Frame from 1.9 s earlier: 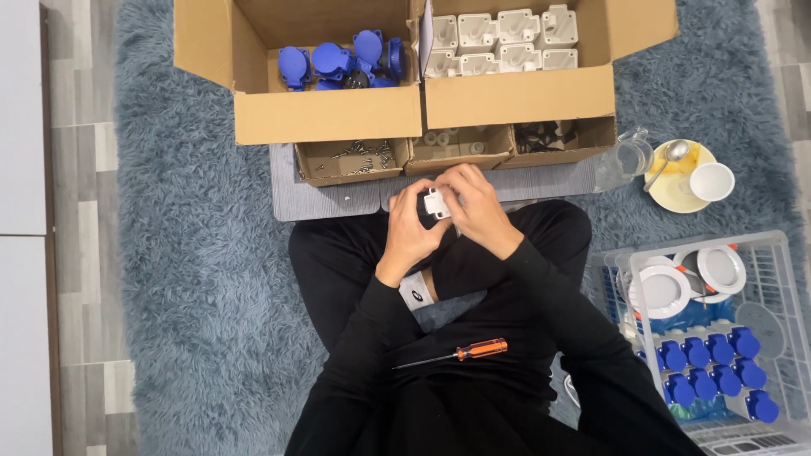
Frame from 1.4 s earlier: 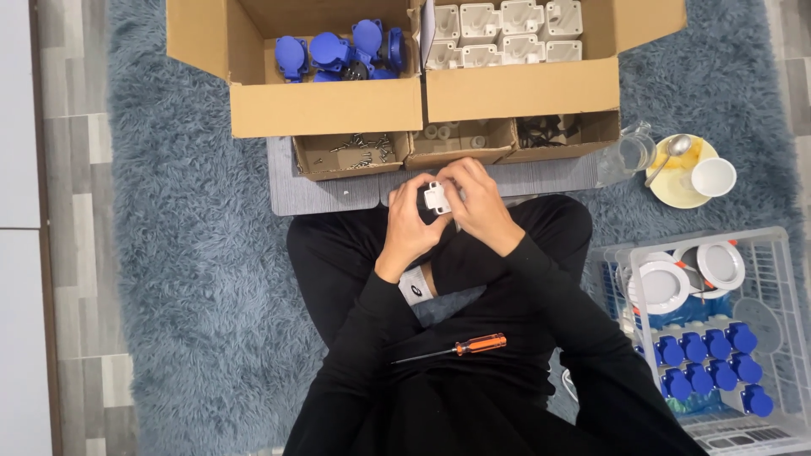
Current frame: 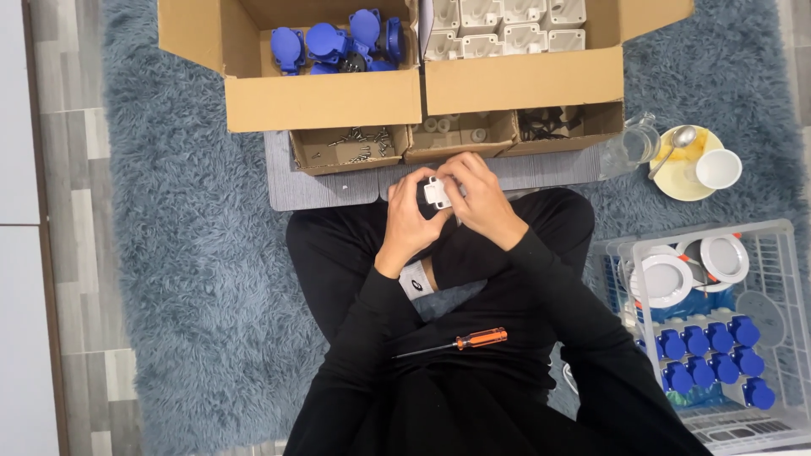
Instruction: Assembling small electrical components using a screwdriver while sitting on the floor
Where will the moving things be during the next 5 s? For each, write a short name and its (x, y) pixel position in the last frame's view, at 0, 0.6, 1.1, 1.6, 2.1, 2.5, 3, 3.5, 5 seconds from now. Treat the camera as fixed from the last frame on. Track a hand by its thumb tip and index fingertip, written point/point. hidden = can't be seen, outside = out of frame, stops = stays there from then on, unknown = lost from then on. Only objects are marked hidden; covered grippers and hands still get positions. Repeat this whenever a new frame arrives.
right hand: (446, 174)/(439, 176) (447, 174)/(439, 176) (447, 175)/(439, 177) (457, 193)/(449, 193) (463, 196)/(455, 198) (462, 197)/(455, 201) (461, 197)/(454, 203) (462, 194)/(454, 198) (465, 205)/(459, 203)

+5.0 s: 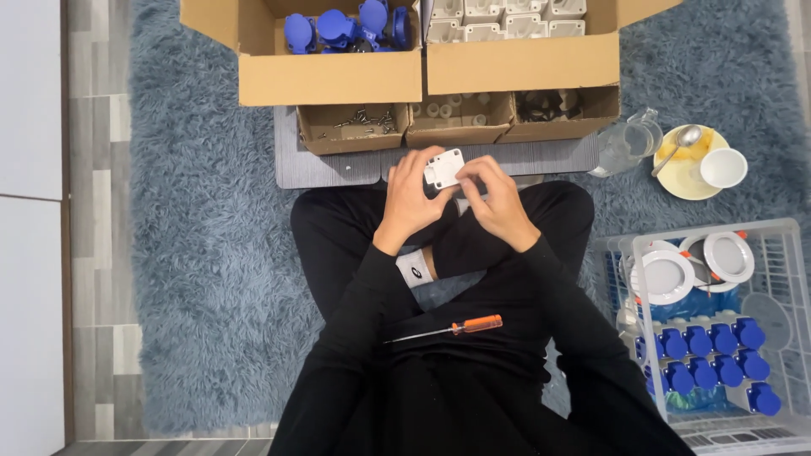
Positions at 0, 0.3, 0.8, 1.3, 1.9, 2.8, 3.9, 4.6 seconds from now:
white plastic socket housing: (445, 168) (442, 173) (434, 168) (427, 192) (418, 182) (436, 194) (449, 200) (447, 207)
left hand: (456, 190)/(442, 150) (455, 185)/(442, 142) (446, 187)/(426, 152) (437, 211)/(432, 171) (430, 208)/(418, 155) (444, 214)/(428, 163) (446, 222)/(440, 173) (440, 224)/(438, 180)
right hand: (464, 178)/(458, 176) (476, 175)/(472, 166) (480, 167)/(476, 160) (480, 159)/(477, 156) (483, 156)/(479, 151) (478, 179)/(469, 159) (452, 221)/(458, 175) (451, 233)/(451, 187)

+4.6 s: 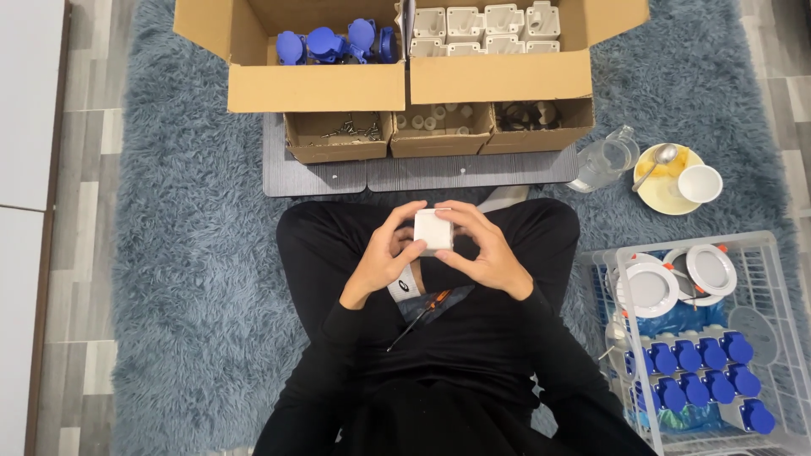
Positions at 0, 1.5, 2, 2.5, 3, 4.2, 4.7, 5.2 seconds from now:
white plastic socket housing: (433, 229) (426, 238) (427, 238) (430, 240) (432, 239) (422, 236) (437, 206) (550, 17)
left hand: (427, 246)/(425, 205) (427, 250)/(426, 216) (424, 244)/(428, 218) (427, 248)/(428, 210) (427, 251)/(425, 209) (422, 253)/(414, 208) (427, 252)/(412, 205) (423, 265)/(428, 250)
right hand: (437, 253)/(436, 209) (432, 259)/(435, 209) (433, 260)/(432, 217) (436, 259)/(435, 220) (438, 254)/(437, 217) (432, 249)/(428, 214) (448, 226)/(443, 188) (558, 20)/(578, 7)

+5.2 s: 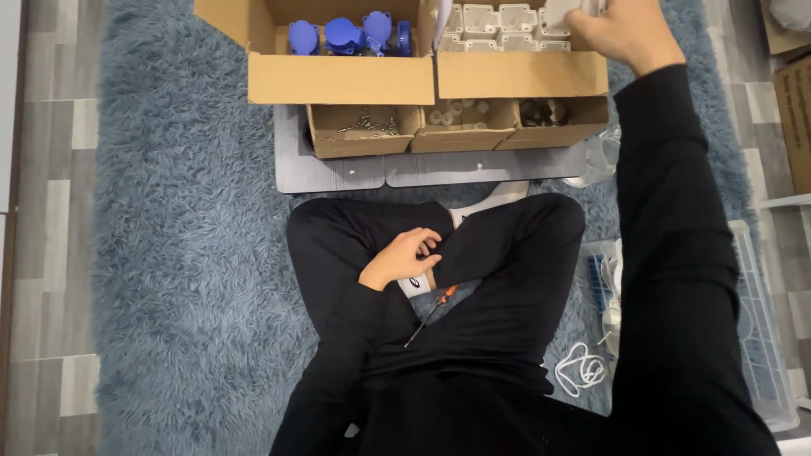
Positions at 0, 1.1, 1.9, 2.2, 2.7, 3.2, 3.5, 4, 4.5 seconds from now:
white plastic socket housing: (564, 13) (553, 18) hidden hidden outside stops
white socket with blue cap: (781, 379) (781, 379) (781, 379) (781, 379) (781, 379) (781, 379) (717, 381) (716, 384) (758, 350)
right hand: (575, 17)/(593, 5) (562, 50)/(552, 29) unknown

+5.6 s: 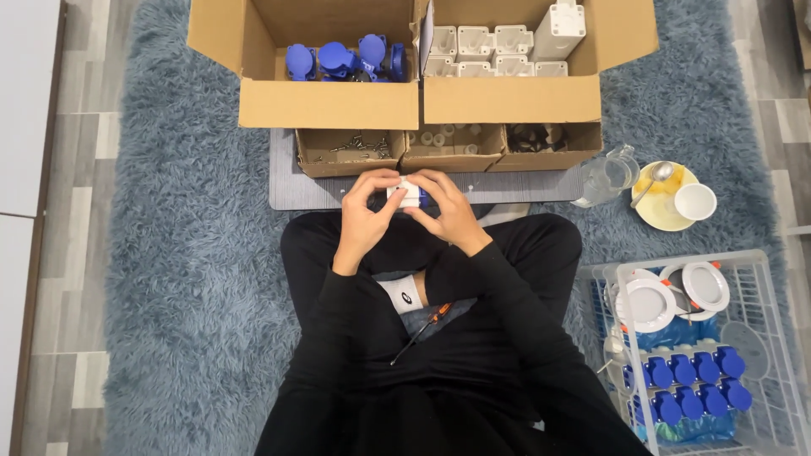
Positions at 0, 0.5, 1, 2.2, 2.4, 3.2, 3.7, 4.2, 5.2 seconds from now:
orange-handled screwdriver: (426, 328) (426, 328) (426, 328) (426, 328) (426, 328) (426, 328) (426, 328) (412, 340) (479, 257)
left hand: (405, 191)/(400, 183) (404, 194)/(406, 185) (417, 188)/(391, 194) (401, 193)/(411, 184) (407, 192)/(411, 183) (429, 185)/(419, 183) (421, 201)/(414, 189) (421, 202)/(411, 192) (423, 208)/(413, 194)
right hand: (406, 209)/(408, 176) (405, 210)/(408, 178) (405, 209)/(408, 177) (405, 209)/(408, 177) (405, 209)/(408, 177) (404, 206)/(410, 179) (416, 328)/(407, 318) (428, 334)/(421, 326) (500, 277)/(503, 261)

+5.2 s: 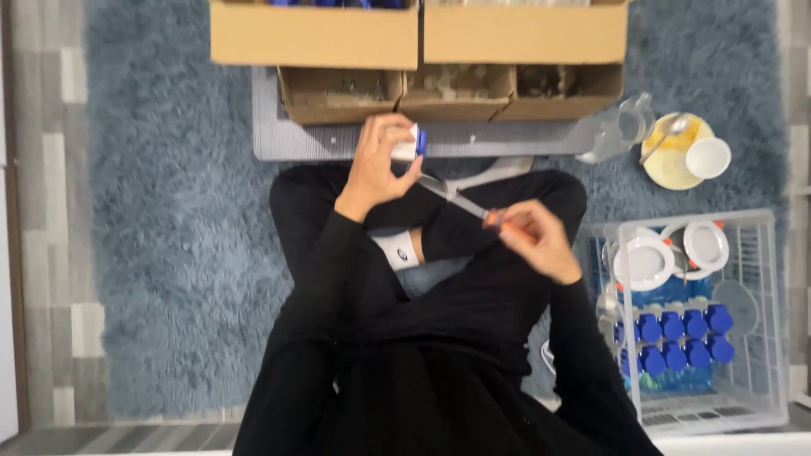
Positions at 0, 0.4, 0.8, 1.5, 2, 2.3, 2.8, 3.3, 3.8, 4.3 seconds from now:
orange-handled screwdriver: (479, 212) (495, 182) (499, 165) stops
right hand: (501, 233)/(504, 215) (540, 197)/(549, 188) (546, 181)/(551, 173) (527, 183)/(534, 171) (531, 176)/(538, 164) (538, 160)/(527, 157) (544, 156)/(527, 155) (544, 155)/(527, 156) (546, 154)/(529, 156) (528, 168)/(527, 152)

